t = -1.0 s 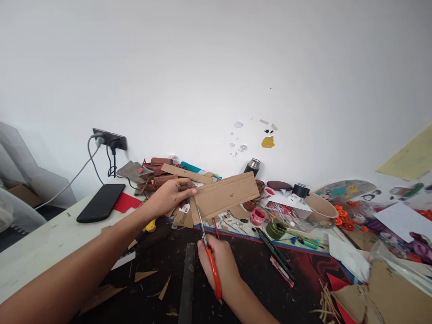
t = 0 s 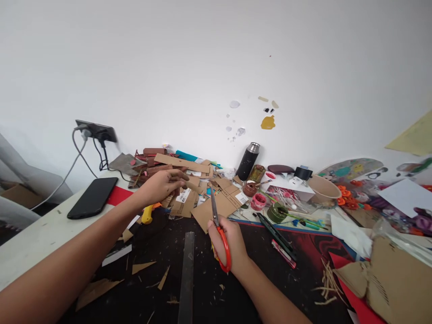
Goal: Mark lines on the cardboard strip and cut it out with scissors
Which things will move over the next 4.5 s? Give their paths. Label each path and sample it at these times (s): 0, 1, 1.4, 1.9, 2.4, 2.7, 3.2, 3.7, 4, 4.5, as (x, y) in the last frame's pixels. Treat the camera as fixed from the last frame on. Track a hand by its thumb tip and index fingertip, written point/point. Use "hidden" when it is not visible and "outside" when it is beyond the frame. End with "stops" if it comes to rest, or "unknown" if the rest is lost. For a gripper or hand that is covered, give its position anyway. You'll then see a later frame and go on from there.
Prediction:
scissors with red and yellow handles: (218, 227) (205, 224) (201, 226) (212, 223) (226, 217) (233, 214) (235, 211) (241, 209) stops
wide brown cardboard strip: (213, 212) (214, 205) (216, 204) (203, 175) (201, 188) (207, 197) (207, 199) (215, 208) stops
left hand: (188, 182)/(187, 183) (214, 201)/(215, 185) (221, 216)/(220, 192) (204, 170)/(205, 175) (194, 177)/(203, 191) (200, 184)/(208, 197) (199, 186)/(208, 194) (206, 195)/(215, 204) (208, 197)/(215, 202) (210, 196)/(211, 198)
right hand: (204, 222)/(211, 235) (201, 224)/(200, 229) (197, 223)/(198, 226) (202, 220)/(205, 226) (217, 205)/(215, 215) (227, 199)/(221, 210) (229, 198)/(222, 209) (232, 197)/(232, 217) stops

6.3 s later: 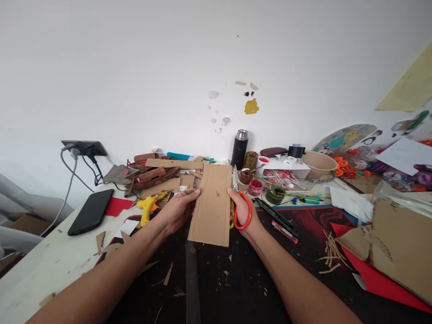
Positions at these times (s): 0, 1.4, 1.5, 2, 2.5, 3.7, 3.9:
wide brown cardboard strip: (213, 203) (201, 183) (201, 184) (202, 186) (183, 168) (181, 169) (194, 174)
left hand: (204, 191)/(201, 193) (190, 178)/(184, 184) (190, 178)/(185, 184) (201, 187)/(200, 187) (184, 173)/(182, 173) (183, 174)/(182, 174) (190, 177)/(195, 179)

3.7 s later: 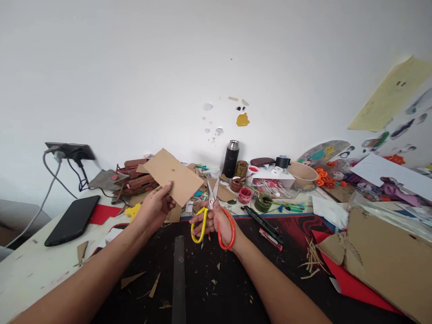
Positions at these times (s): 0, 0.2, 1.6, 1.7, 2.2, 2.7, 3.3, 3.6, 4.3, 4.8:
scissors with red and yellow handles: (212, 210) (213, 209) (209, 227) (208, 227) (207, 228) (209, 211) (203, 216) stops
wide brown cardboard strip: (173, 176) (186, 182) (197, 188) (197, 189) (196, 189) (165, 171) (156, 165) (163, 169) (170, 171) (164, 168)
left hand: (175, 182)/(174, 182) (182, 185)/(187, 186) (191, 195)/(194, 196) (192, 195)/(196, 198) (195, 195)/(196, 199) (168, 177)/(164, 177) (164, 173)/(159, 174) (172, 178)/(168, 180) (181, 183)/(176, 183) (179, 181)/(171, 181)
right hand: (215, 197)/(196, 207) (216, 195)/(192, 215) (195, 214)/(183, 226) (194, 215)/(183, 226) (192, 218)/(183, 228) (209, 202)/(191, 213) (197, 214)/(191, 222) (192, 218)/(191, 226) stops

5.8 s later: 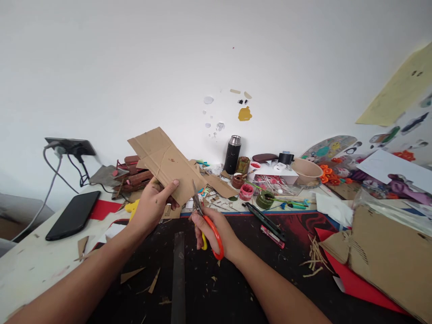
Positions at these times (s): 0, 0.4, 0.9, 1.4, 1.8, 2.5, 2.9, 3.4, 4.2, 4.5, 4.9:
left hand: (181, 179)/(176, 181) (181, 179)/(175, 179) (181, 180)/(175, 179) (181, 180)/(174, 179) (183, 181)/(178, 182) (183, 181)/(177, 182) (183, 182)/(179, 184) (182, 180)/(175, 182) (185, 183)/(177, 185) (185, 183)/(179, 187) (186, 185)/(181, 188)

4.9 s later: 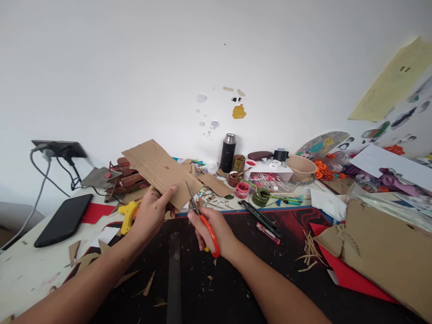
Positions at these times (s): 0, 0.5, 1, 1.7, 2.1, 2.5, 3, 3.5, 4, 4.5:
left hand: (180, 185)/(175, 188) (181, 185)/(176, 188) (180, 187)/(176, 187) (179, 185)/(175, 189) (181, 185)/(176, 190) (183, 187)/(177, 192) stops

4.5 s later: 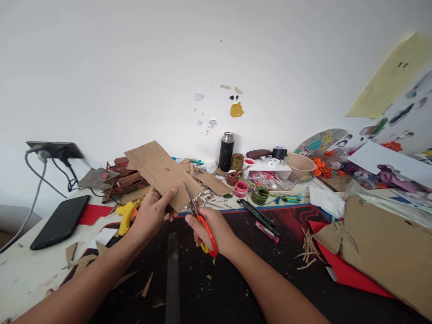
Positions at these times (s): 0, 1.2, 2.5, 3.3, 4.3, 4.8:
right hand: (181, 217)/(193, 227) (184, 211)/(189, 224) (188, 218)/(195, 228) (183, 218)/(194, 227) (179, 219)/(186, 226) (179, 220)/(183, 226)

